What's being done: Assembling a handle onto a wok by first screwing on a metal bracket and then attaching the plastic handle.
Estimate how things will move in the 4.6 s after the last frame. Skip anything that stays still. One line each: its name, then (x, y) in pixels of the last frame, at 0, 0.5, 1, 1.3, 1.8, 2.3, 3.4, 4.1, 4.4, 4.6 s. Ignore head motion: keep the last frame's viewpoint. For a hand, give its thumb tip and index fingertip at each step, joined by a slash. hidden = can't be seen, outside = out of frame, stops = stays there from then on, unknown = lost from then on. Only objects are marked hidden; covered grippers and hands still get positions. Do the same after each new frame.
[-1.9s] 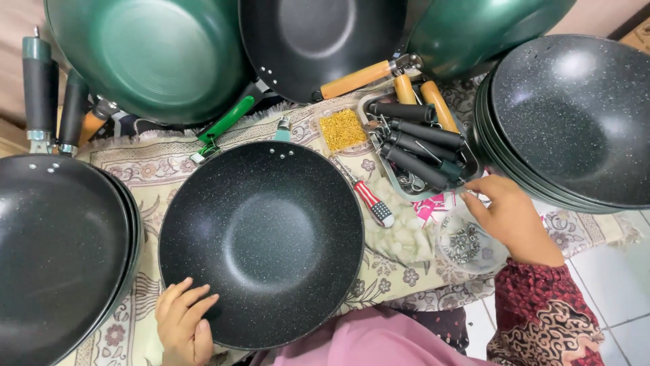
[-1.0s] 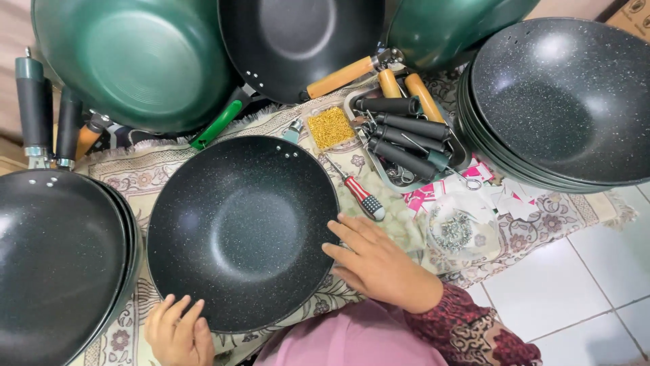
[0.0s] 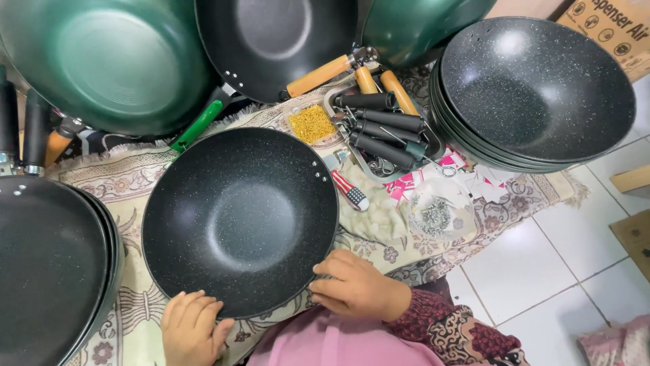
black speckled wok with metal bracket: (241, 223) (235, 227) (231, 227) (231, 227) (238, 224) (231, 222) (229, 210) stops
black plastic handle grip: (383, 150) (383, 150) (383, 150) (383, 150) (380, 150) (429, 173) (454, 233) (445, 235) (429, 230) (411, 223)
left hand: (236, 318)/(222, 305) (210, 320)/(200, 310) (204, 314)/(195, 310) (194, 312)/(196, 310) (210, 312)/(204, 306) (258, 325)/(248, 301) (257, 333)/(255, 310) (348, 234)/(348, 219) (349, 223)/(347, 201) (341, 221)/(345, 203)
right hand: (316, 294)/(313, 284) (401, 222)/(402, 216) (436, 169)/(433, 160) (423, 168)/(419, 153) (402, 172)/(409, 158) (433, 208)/(445, 186) (475, 256)/(492, 234) (467, 259)/(483, 235) (453, 254)/(467, 230) (435, 247)/(449, 223)

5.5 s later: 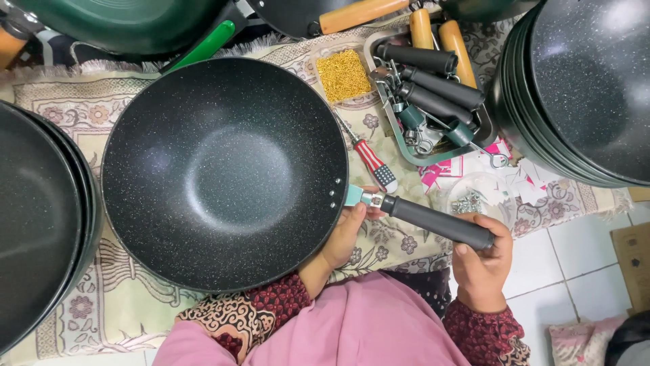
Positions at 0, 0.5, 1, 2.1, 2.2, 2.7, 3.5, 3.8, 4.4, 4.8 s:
black plastic handle grip: (437, 222) (439, 219) (439, 217) (439, 241) (444, 242) (459, 243) (442, 221) (433, 217) (426, 216) (426, 215)
left hand: (363, 203)/(374, 187) (365, 194)/(385, 203) (366, 193)/(386, 206) (365, 196)/(386, 209) (366, 197)/(385, 210) (365, 197)/(383, 211) (366, 197)/(381, 213) (367, 198)/(379, 213) (367, 199)/(379, 213) (373, 192)/(387, 211)
right hand: (458, 248)/(480, 220) (458, 241)/(485, 215) (471, 238)/(488, 212) (479, 248)/(488, 214) (484, 248)/(491, 214) (496, 241)/(494, 216) (492, 230)/(490, 213) (484, 226)/(479, 212) (471, 224)/(467, 209) (457, 224)/(457, 207)

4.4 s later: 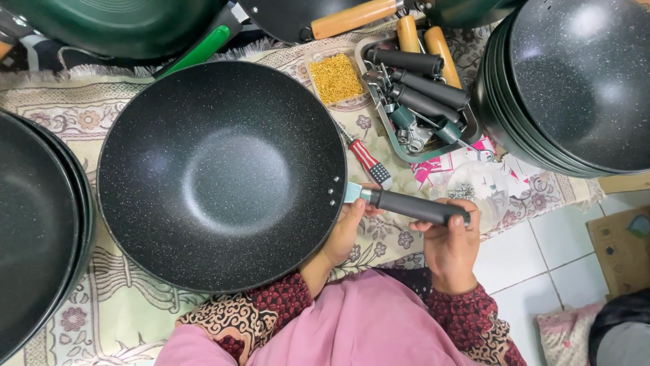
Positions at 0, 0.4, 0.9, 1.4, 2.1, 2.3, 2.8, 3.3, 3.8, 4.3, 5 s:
black plastic handle grip: (419, 208) (420, 208) (428, 206) (438, 206) (447, 203) stops
green end cap with long eye bolt: (449, 132) (449, 132) (449, 132) (449, 132) (449, 132) (454, 129) (442, 126) (441, 116) (428, 109) (449, 104) (500, 222)
left hand: (361, 195)/(373, 209) (367, 188)/(381, 206) (353, 242)/(359, 217) (302, 332)/(310, 305) (344, 303)/(356, 285) (342, 301)/(353, 285) (335, 306)/(344, 288) (328, 309)/(338, 291) (329, 311)/(339, 292) (337, 310)/(346, 294) (402, 313)/(416, 296)
right hand: (461, 216)/(456, 202) (448, 217)/(446, 201) (437, 218)/(459, 197) (442, 216)/(471, 189) (506, 161)/(501, 148) (493, 153)/(483, 140) (471, 146)/(458, 135) (478, 138)/(460, 127) (483, 140)/(467, 128) (511, 149)/(498, 133) (521, 234)/(520, 213)

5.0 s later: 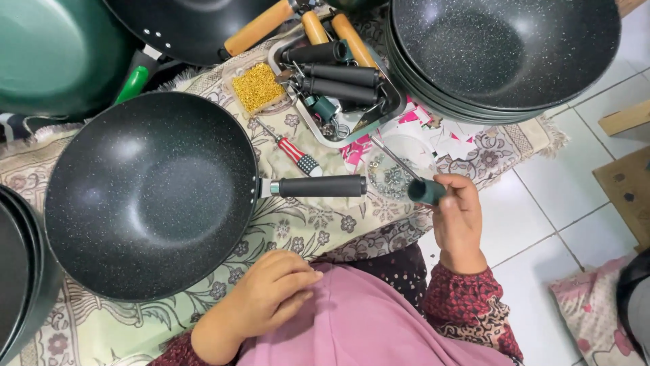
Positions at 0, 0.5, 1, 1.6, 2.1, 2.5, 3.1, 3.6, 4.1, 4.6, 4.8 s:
black speckled wok with metal bracket: (152, 196) (152, 196) (152, 196) (152, 196) (152, 196) (143, 199) (139, 205) (147, 195) (154, 196) (151, 183) (153, 183)
black plastic handle grip: (321, 187) (321, 187) (321, 187) (321, 187) (321, 187) (302, 191) (303, 194) (314, 177) (316, 157) stops
green end cap with long eye bolt: (425, 190) (457, 222) (442, 210) (381, 191) (374, 188) (369, 188) (364, 194) (374, 174) (369, 149) stops
left hand: (310, 296)/(318, 278) (314, 288)/(320, 270) (320, 291)/(329, 273) (338, 240)/(344, 225) (338, 224)/(344, 212) (347, 203)/(355, 196) (362, 199)/(356, 174) (370, 180)/(365, 153) (369, 160)/(361, 134) (367, 161)/(360, 135) (365, 158)/(355, 134)
right hand: (441, 198)/(440, 177) (457, 237)/(468, 211) (438, 224)/(450, 200) (390, 206)/(384, 174) (377, 202)/(373, 174) (373, 199)/(370, 179) (379, 209)/(381, 176) (402, 176)/(410, 156) (388, 150)/(388, 135) (386, 142)/(387, 125) (384, 151)/(385, 131)

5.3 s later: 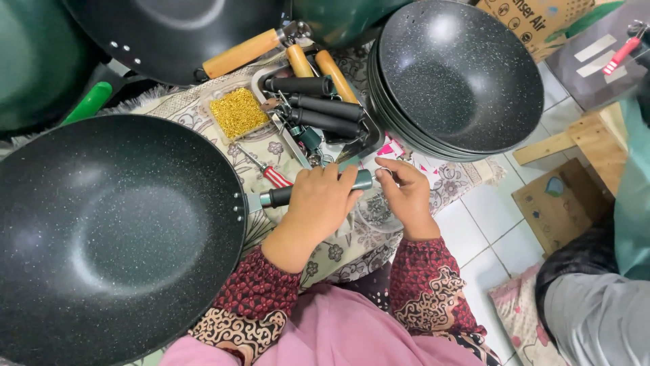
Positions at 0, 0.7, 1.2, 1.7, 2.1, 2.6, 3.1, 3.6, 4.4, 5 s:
black speckled wok with metal bracket: (114, 240) (105, 249) (92, 252) (87, 255) (94, 251) (99, 252) (89, 259) (91, 265) (82, 254) (86, 255)
left hand: (356, 190)/(350, 167) (354, 188)/(349, 168) (322, 198)/(313, 171) (319, 198)/(305, 174) (318, 199)/(298, 172) (318, 198)/(297, 174) (334, 201)/(326, 180) (353, 194)/(343, 180) (355, 192)/(343, 172) (353, 192)/(343, 169)
right hand: (377, 173)/(376, 159) (365, 189)/(364, 168) (362, 193)/(358, 169) (357, 196)/(355, 171) (363, 185)/(363, 163) (366, 190)/(363, 161) (362, 187)/(361, 163) (364, 182)/(361, 163) (376, 184)/(376, 175) (381, 174)/(383, 157)

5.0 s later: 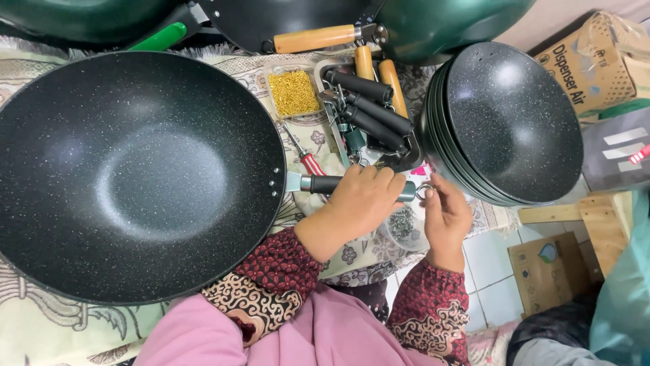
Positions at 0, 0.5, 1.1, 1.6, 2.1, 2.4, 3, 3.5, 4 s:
black speckled wok with metal bracket: (134, 177) (139, 171) (142, 169) (143, 173) (146, 167) (142, 169) (142, 166) stops
right hand: (426, 191)/(433, 176) (422, 193)/(426, 183) (425, 187)/(431, 173) (420, 202)/(427, 189) (420, 199)/(427, 189) (422, 186)/(424, 179) (420, 199)/(427, 188) (417, 197)/(423, 189) (421, 192)/(425, 183)

